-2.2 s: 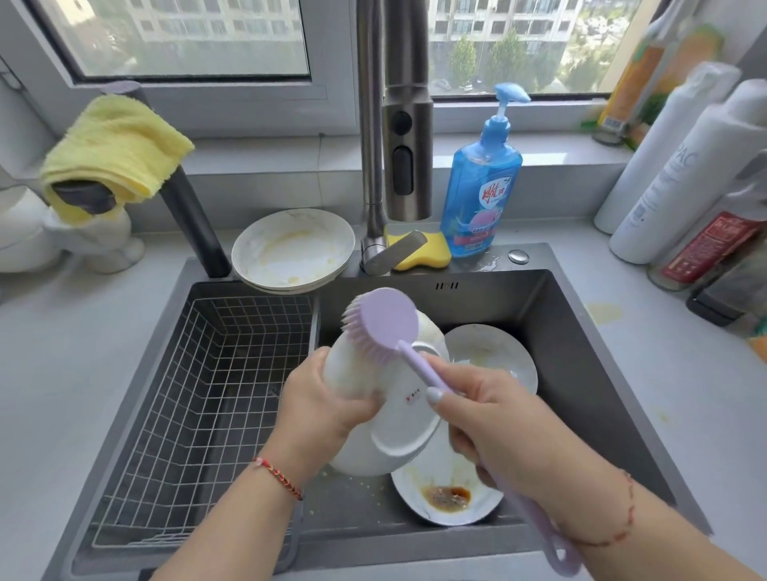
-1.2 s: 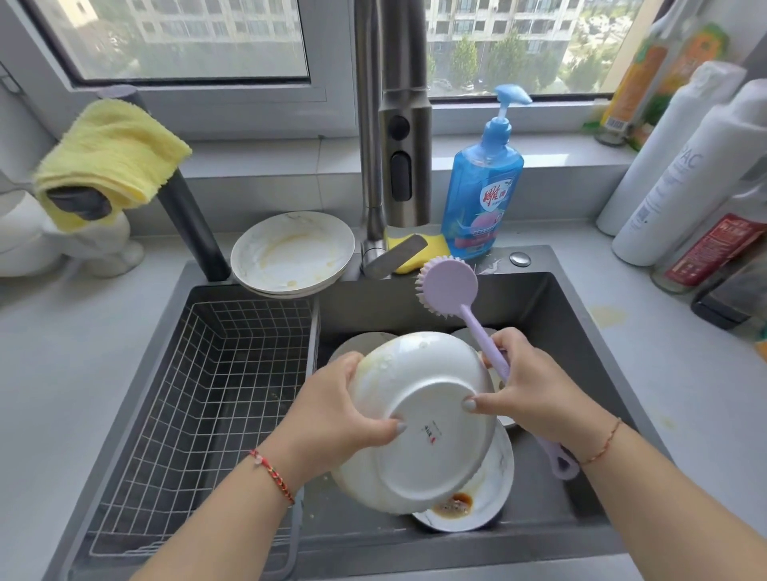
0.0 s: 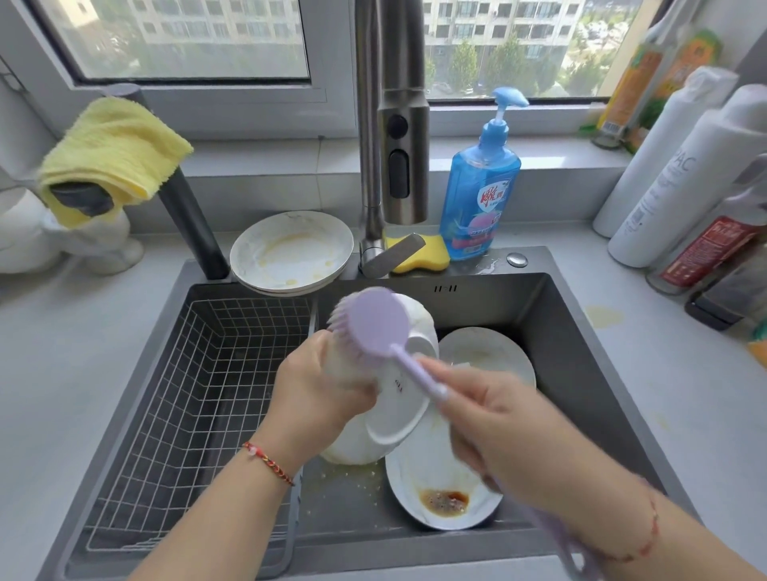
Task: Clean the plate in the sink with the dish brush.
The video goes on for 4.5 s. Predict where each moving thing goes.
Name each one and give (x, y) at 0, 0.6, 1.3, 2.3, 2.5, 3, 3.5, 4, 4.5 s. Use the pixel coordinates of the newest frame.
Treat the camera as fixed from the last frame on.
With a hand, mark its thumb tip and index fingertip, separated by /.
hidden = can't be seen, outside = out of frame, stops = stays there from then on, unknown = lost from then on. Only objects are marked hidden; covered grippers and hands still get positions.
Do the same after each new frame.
purple dish brush: (422, 375) (413, 382) (482, 351) (474, 338) (498, 345) (418, 373) (482, 368) (487, 360) (454, 406)
white plate with small logo: (383, 386) (388, 386) (378, 376) (404, 404) (381, 383) (384, 385) (367, 375) (358, 364) (321, 347)
left hand: (383, 384)/(355, 353) (379, 385)/(361, 353) (385, 387)/(352, 352) (395, 414)/(379, 374) (378, 399)/(349, 360) (387, 391)/(362, 354) (373, 394)/(341, 353) (344, 373)/(318, 328) (293, 343)/(290, 305)
right hand: (428, 375)/(396, 345) (425, 389)/(392, 348) (476, 340)/(461, 361) (451, 393)/(462, 345) (479, 362)/(476, 347) (425, 390)/(396, 345) (489, 377)/(453, 350) (496, 369)/(459, 339) (464, 416)/(432, 379)

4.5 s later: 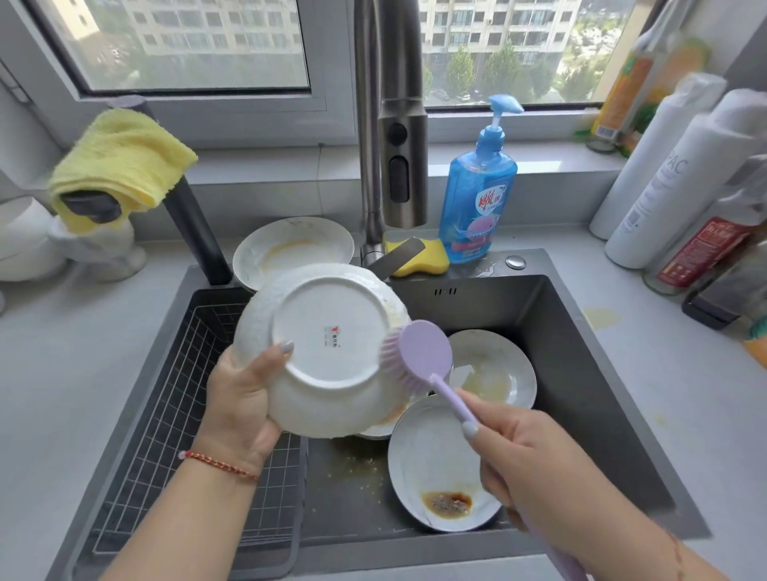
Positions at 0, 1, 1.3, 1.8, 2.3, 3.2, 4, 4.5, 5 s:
purple dish brush: (455, 405) (423, 422) (474, 408) (494, 402) (491, 395) (502, 400) (565, 419) (582, 430) (531, 439)
white plate with small logo: (324, 350) (319, 348) (270, 278) (294, 241) (291, 248) stops
white plate with brown sauce stain: (443, 464) (443, 464) (443, 464) (443, 464) (443, 464) (443, 464) (452, 456) (471, 458) (464, 426)
left hand: (296, 346)/(293, 309) (328, 347)/(285, 313) (283, 303)/(237, 283) (294, 268)/(284, 254) (297, 275)/(301, 267) (293, 290)/(309, 294) (407, 432)/(419, 418) (433, 420)/(439, 433) (404, 382)/(424, 392)
right hand: (465, 414)/(433, 378) (439, 430)/(400, 389) (487, 419)/(451, 380) (502, 415)/(473, 375) (496, 409)/(471, 364) (511, 414)/(483, 374) (571, 432)/(545, 391) (588, 443)/(563, 402) (537, 447)/(508, 408)

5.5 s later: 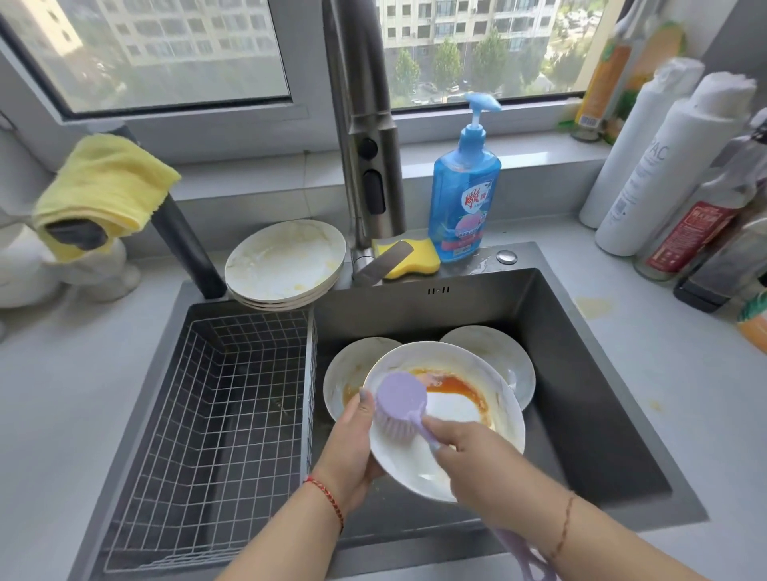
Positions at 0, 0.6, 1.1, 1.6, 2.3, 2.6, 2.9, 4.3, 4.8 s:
purple dish brush: (429, 437) (419, 441) (431, 387) (415, 447) (423, 439) (462, 395) (472, 468) (448, 380) (443, 372)
white plate with brown sauce stain: (442, 413) (419, 405) (417, 421) (404, 414) (411, 420) (414, 418) (401, 413) (420, 410) (419, 408)
left hand: (370, 383)/(399, 389) (350, 375)/(373, 377) (356, 384)/(380, 384) (345, 380)/(367, 380) (355, 370)/(374, 376) (353, 377)/(375, 376) (350, 372)/(367, 363) (358, 369)/(380, 368) (354, 367)/(380, 368)
right hand: (433, 434)/(407, 408) (429, 437)/(413, 436) (439, 390)/(419, 401) (416, 439)/(404, 450) (438, 433)/(398, 429) (461, 398)/(454, 390) (488, 463)/(471, 462) (454, 377)/(431, 365) (451, 371)/(432, 352)

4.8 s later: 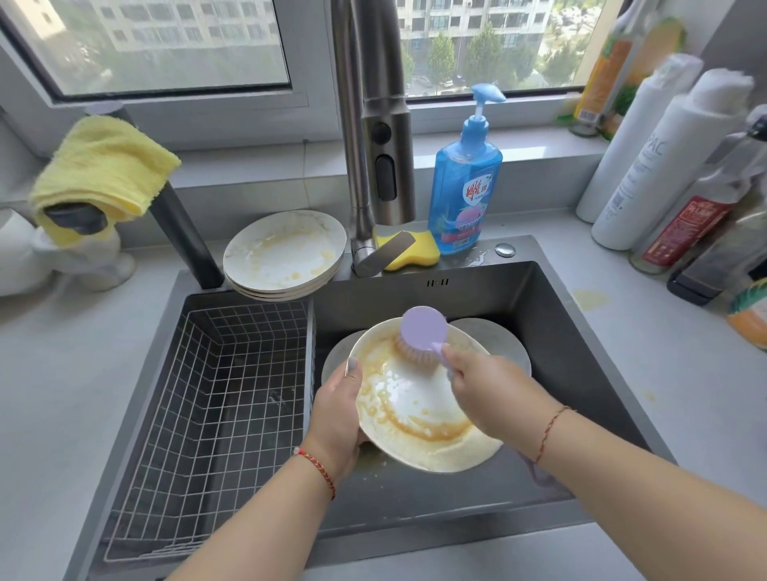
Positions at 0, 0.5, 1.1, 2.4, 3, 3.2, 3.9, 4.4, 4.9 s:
purple dish brush: (446, 362) (518, 417) (503, 430) (468, 362) (417, 395) (489, 362) (503, 355) (493, 334) (430, 387)
white plate with brown sauce stain: (424, 395) (427, 387) (428, 399) (396, 392) (404, 406) (393, 388) (408, 389) (407, 396) (400, 390)
left hand: (357, 356)/(382, 358) (342, 352)/(380, 360) (448, 483)/(421, 429) (395, 399)/(370, 380) (401, 403)/(379, 360) (395, 398)/(368, 370) (393, 394)/(355, 364) (405, 411)/(379, 385) (391, 389)/(370, 362)
right hand: (454, 361)/(435, 342) (485, 390)/(478, 400) (480, 407)/(474, 409) (468, 359)/(451, 374) (422, 403)/(389, 401) (497, 376)/(491, 390) (451, 390)/(487, 357) (464, 365)/(478, 332) (438, 403)/(412, 360)

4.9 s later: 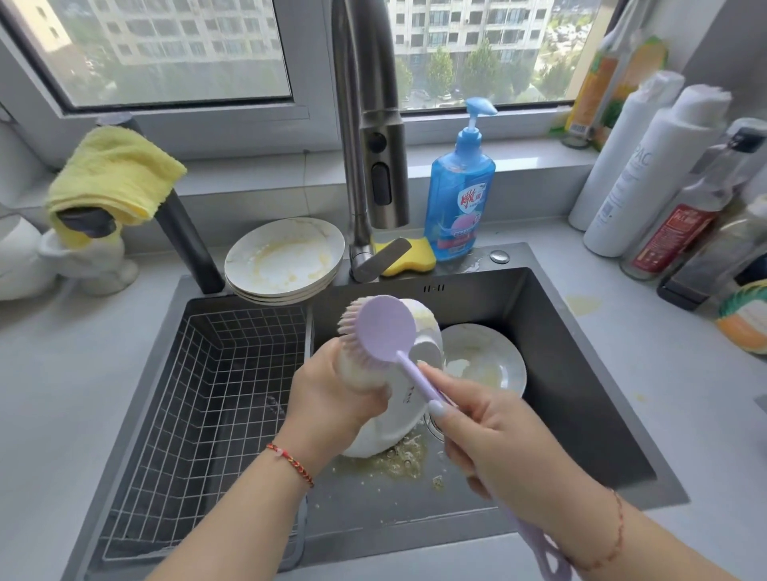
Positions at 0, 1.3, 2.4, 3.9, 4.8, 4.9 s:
purple dish brush: (423, 383) (490, 383) (471, 326) (467, 354) (488, 350) (494, 343)
white plate with brown sauce stain: (395, 389) (382, 365) (401, 386) (367, 375) (378, 354) (383, 368)
left hand: (387, 389)/(367, 362) (390, 383)/(354, 349) (390, 400)/(373, 369) (369, 395)/(343, 372) (360, 374)/(328, 334) (360, 378)/(328, 346)
right hand: (431, 399)/(406, 357) (466, 384)/(474, 406) (444, 383)/(463, 329) (470, 365)/(439, 351) (433, 370)/(469, 355) (439, 370)/(476, 346)

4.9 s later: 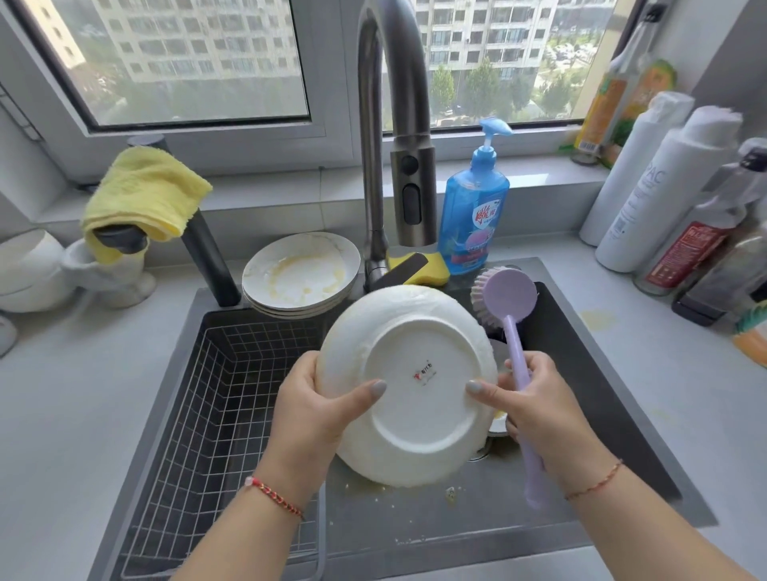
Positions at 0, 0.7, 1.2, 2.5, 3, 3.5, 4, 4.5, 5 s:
purple dish brush: (518, 359) (503, 342) (490, 373) (430, 383) (456, 401) (441, 411) (432, 413) (472, 437) (484, 398)
white plate with brown sauce stain: (407, 383) (418, 406) (396, 390) (397, 410) (384, 401) (377, 398) (370, 395) (346, 380) (375, 400)
left hand: (389, 394)/(352, 361) (405, 421)/(388, 385) (393, 408)/(368, 382) (395, 418)/(376, 385) (380, 395)/(354, 361) (370, 389)/(349, 354) (361, 389)/(342, 351) (338, 383)/(319, 343) (362, 395)/(345, 356)
right hand: (463, 387)/(499, 362) (466, 388)/(492, 348) (487, 380)/(463, 343) (438, 393)/(399, 358) (465, 423)/(436, 376) (456, 427)/(415, 392) (447, 430)/(406, 392) (482, 444)/(442, 411) (494, 409)/(464, 384)

